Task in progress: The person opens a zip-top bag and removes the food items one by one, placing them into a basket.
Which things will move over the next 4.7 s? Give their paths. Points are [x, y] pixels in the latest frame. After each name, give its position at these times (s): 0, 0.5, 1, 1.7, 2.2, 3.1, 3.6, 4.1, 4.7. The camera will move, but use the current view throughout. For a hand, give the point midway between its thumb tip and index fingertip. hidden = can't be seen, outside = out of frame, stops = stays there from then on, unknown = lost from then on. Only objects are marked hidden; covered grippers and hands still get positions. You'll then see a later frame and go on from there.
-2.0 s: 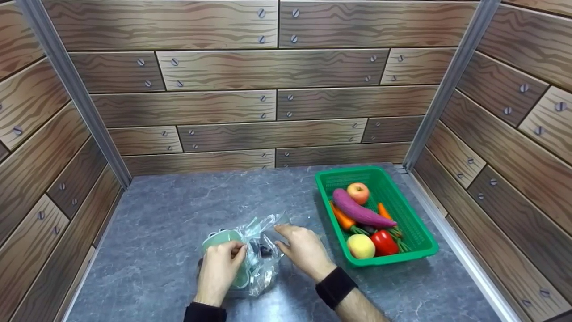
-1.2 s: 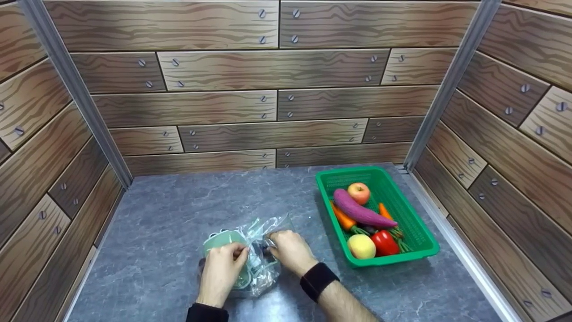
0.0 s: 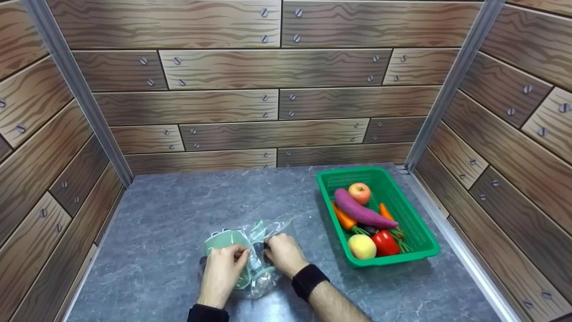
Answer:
dark purple eggplant: [257, 248] [259, 247] [264, 243] [276, 238] [283, 230] [302, 211] [323, 204] [341, 200] [358, 208]
right hand: [275, 252] [279, 248] [285, 246] [296, 237] [306, 230] [330, 214] [349, 209] [369, 207] [386, 215]

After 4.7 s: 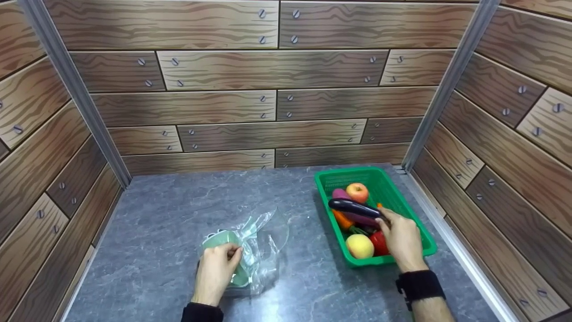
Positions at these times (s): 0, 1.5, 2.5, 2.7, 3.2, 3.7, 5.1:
dark purple eggplant: [356, 207] [360, 228] stops
left hand: [252, 251] [252, 251] [253, 250] [251, 246] [224, 243] [229, 256] [231, 262]
right hand: [383, 215] [384, 232] [349, 222] [340, 224] [319, 234] [294, 251] [263, 259]

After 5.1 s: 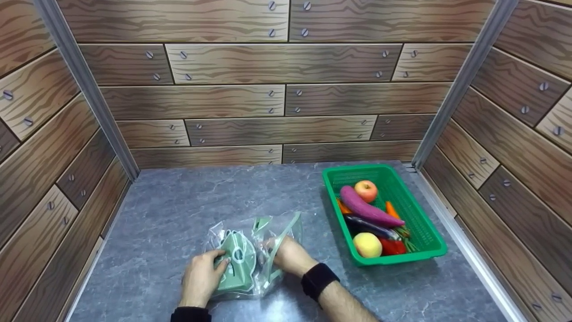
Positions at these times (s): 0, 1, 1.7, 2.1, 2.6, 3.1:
clear zip-top bag with green print: [254, 256] [241, 253] [231, 251] [224, 246] [215, 234] [208, 226]
dark purple eggplant: hidden [289, 224] [344, 191] [378, 189] [395, 198] [390, 208]
left hand: [237, 257] [222, 259] [211, 262] [204, 256] [196, 246] [193, 239]
right hand: [269, 255] [313, 225] [369, 198] [398, 197] [413, 207] [409, 208]

